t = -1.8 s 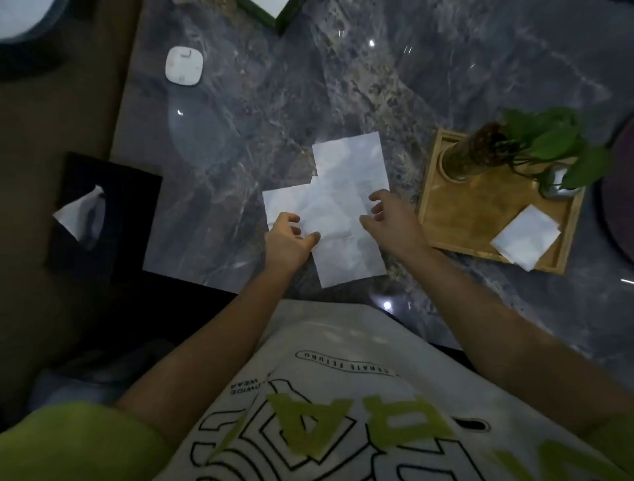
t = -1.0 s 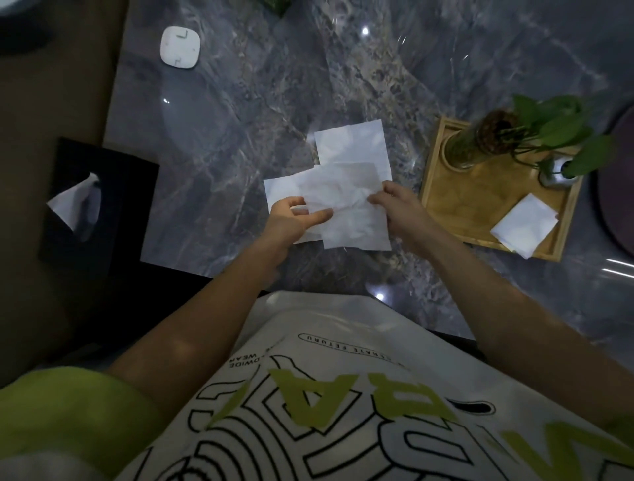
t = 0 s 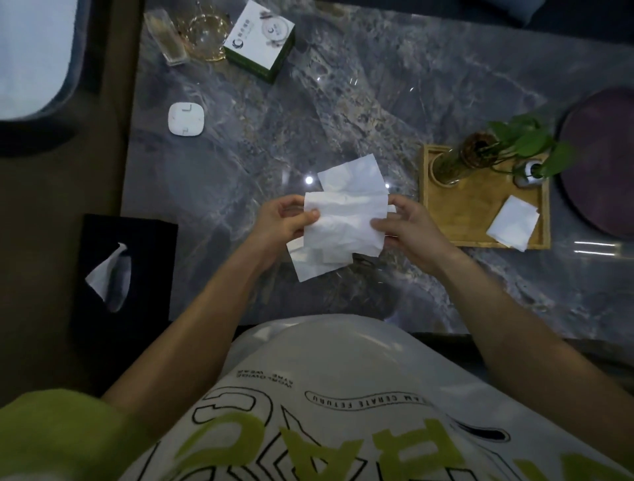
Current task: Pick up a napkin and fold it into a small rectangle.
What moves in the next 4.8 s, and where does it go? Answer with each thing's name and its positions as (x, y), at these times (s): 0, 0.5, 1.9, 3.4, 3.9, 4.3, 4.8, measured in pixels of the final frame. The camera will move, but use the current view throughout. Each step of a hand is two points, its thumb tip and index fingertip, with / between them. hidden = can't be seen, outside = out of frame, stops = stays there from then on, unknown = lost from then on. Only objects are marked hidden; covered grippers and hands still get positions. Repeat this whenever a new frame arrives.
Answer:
white paper napkin: (345, 221) (370, 207) (378, 200) (393, 199) (381, 192) (390, 209) (384, 190)
left hand: (318, 216)/(318, 209) (335, 200)/(337, 190) (361, 166)/(363, 157) (353, 179)/(355, 174) (346, 174)/(350, 170) (392, 198)/(392, 186) (374, 176)/(380, 170)
right hand: (372, 221)/(370, 206) (400, 199)/(403, 186) (416, 175)/(416, 179) (424, 164)/(424, 167) (430, 160)/(427, 159) (424, 154)/(417, 153) (430, 173)/(412, 175)

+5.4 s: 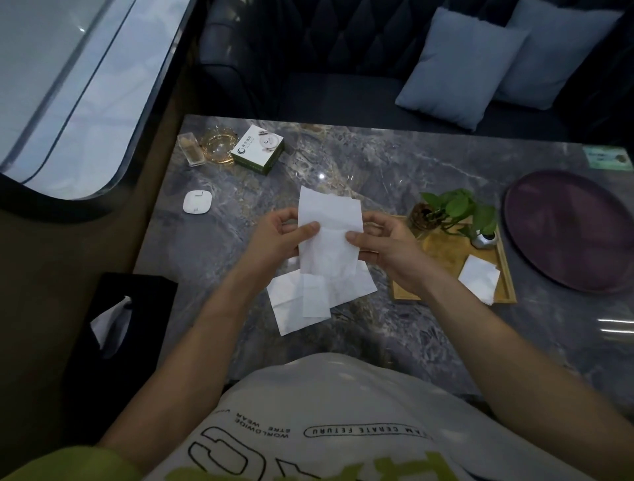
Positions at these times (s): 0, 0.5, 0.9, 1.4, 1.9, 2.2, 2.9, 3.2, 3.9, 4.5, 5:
white paper napkin: (329, 232) (338, 227) (339, 217) (347, 219) (338, 224) (341, 232) (341, 234) (349, 226) (368, 221) (408, 238) (435, 265)
left hand: (317, 225)/(317, 218) (313, 226)/(318, 221) (313, 224)/(317, 214) (313, 211)/(321, 206) (317, 196)/(325, 199) (332, 214)/(334, 214) (334, 217)/(335, 215) (322, 212)/(323, 210) (348, 218)/(350, 214) (385, 237)/(379, 235) (411, 262)/(400, 255)
right hand: (346, 237)/(347, 225) (357, 227)/(359, 221) (363, 221)/(364, 210) (370, 211)/(369, 208) (363, 213)/(361, 211) (362, 214)/(358, 215) (355, 205)/(352, 210) (364, 199)/(363, 205) (383, 211)/(384, 204) (425, 243)/(427, 230) (444, 270)/(461, 261)

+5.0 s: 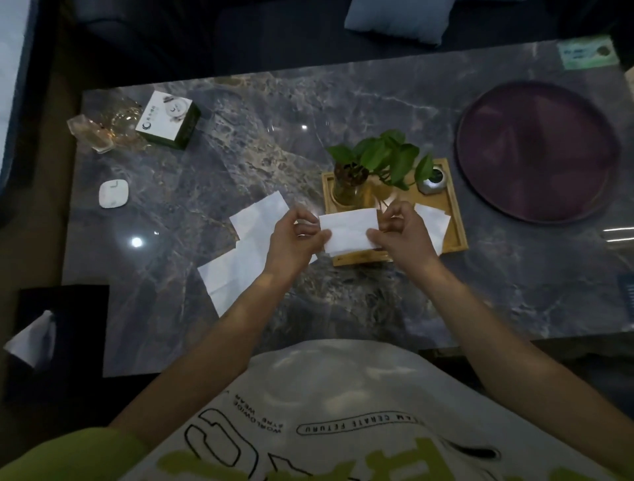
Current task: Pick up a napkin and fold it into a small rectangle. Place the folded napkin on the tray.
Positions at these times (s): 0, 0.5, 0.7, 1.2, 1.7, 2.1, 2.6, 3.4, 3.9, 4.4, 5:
white paper napkin: (350, 231) (360, 235) (359, 238) (363, 241) stops
left hand: (327, 230)/(315, 224) (336, 239)/(339, 230) (338, 242)/(338, 233) (343, 248)/(344, 242) (346, 250)/(346, 245) (347, 252)/(346, 246) (309, 254)/(307, 247) (239, 226)/(229, 222) (246, 220)/(240, 218) (248, 212)/(243, 217) (237, 200)/(232, 203)
right hand: (368, 233)/(383, 221) (377, 237)/(374, 229) (375, 240)/(372, 232) (378, 245)/(376, 237) (375, 245)/(374, 235) (375, 247)/(374, 238) (349, 242)/(347, 236) (296, 256)/(303, 240) (298, 253)/(309, 237) (300, 242)/(305, 235) (300, 241)/(302, 236)

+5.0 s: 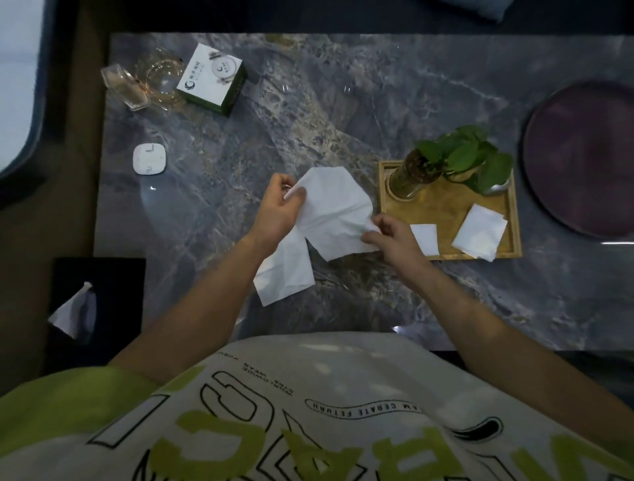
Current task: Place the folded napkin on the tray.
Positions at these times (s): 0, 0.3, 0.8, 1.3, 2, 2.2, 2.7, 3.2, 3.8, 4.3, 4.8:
white paper napkin: (333, 212) (328, 221) (315, 212) (329, 173) (383, 128) (396, 106) (384, 55) outside outside outside outside
left hand: (302, 187)/(298, 190) (303, 188)/(297, 190) (294, 170)/(286, 172) (290, 168)/(293, 155) (327, 100)/(338, 121) (337, 86)/(350, 93) (324, 14)/outside outside outside outside outside
right hand: (362, 237)/(367, 232) (359, 220)/(354, 213) (338, 210)/(331, 213) (352, 160)/(349, 147) (417, 95)/(413, 57) (435, 75)/(434, 30) (447, 19)/outside outside outside outside outside

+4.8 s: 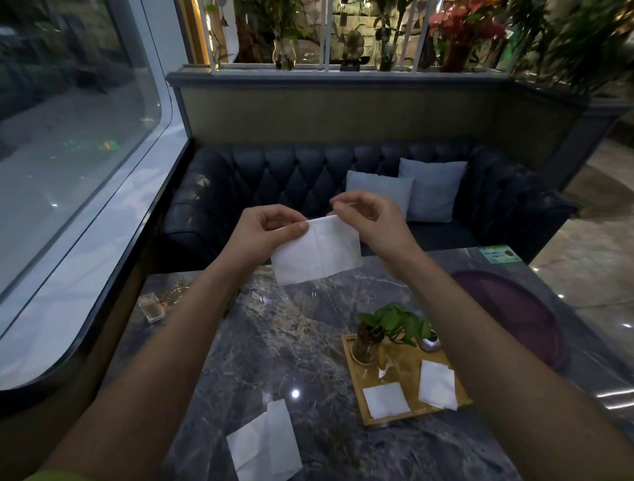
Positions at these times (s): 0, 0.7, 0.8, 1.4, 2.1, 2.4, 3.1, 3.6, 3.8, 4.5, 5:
white paper napkin: (317, 251) (321, 246) (323, 245) (319, 240) (325, 261) (321, 232) (323, 221) (325, 228) (321, 230) (312, 235) (324, 228)
left hand: (307, 226)/(305, 227) (310, 222)/(311, 224) (307, 222)/(308, 224) (285, 220)/(289, 217) (314, 235)/(317, 234) (303, 221)/(302, 220) (297, 227)/(298, 219) (288, 218)/(296, 216) (279, 209)/(294, 210) (304, 213)/(306, 217) (295, 215)/(298, 215)
right hand: (338, 204)/(332, 203) (332, 212)/(329, 216) (335, 210)/(332, 214) (349, 207)/(347, 206) (335, 203)/(331, 200) (332, 227)/(328, 214) (338, 220)/(335, 211) (343, 216)/(339, 211) (339, 213)/(336, 214) (321, 201)/(315, 203) (333, 199)/(332, 204)

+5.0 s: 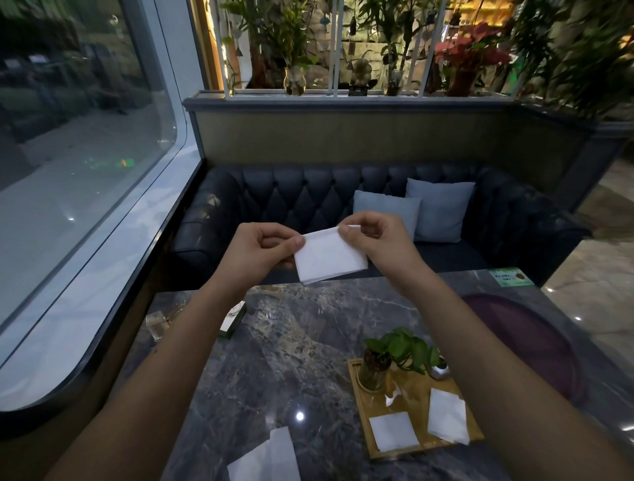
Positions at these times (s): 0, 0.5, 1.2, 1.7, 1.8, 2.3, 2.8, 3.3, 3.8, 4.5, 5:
white paper napkin: (330, 255) (326, 268) (319, 248) (347, 312) (359, 333) (393, 393) (392, 421) (393, 426) (393, 428) (391, 430) (389, 429)
left hand: (301, 241)/(305, 242) (313, 254)/(315, 253) (302, 247)/(304, 245) (331, 324)/(331, 324) (340, 347)/(340, 347) (373, 397)/(374, 398) (378, 422)/(366, 417) (376, 419)/(368, 411) (381, 422)/(374, 412) (380, 438)/(373, 432) (375, 439)/(372, 432)
right hand: (339, 227)/(338, 232) (327, 237)/(327, 233) (329, 253)/(327, 240) (356, 320)/(356, 308) (366, 339)/(366, 328) (400, 404)/(400, 393) (401, 425)/(401, 422) (405, 426)/(415, 421) (402, 432)/(406, 432) (403, 431)/(401, 423) (398, 428)/(397, 418)

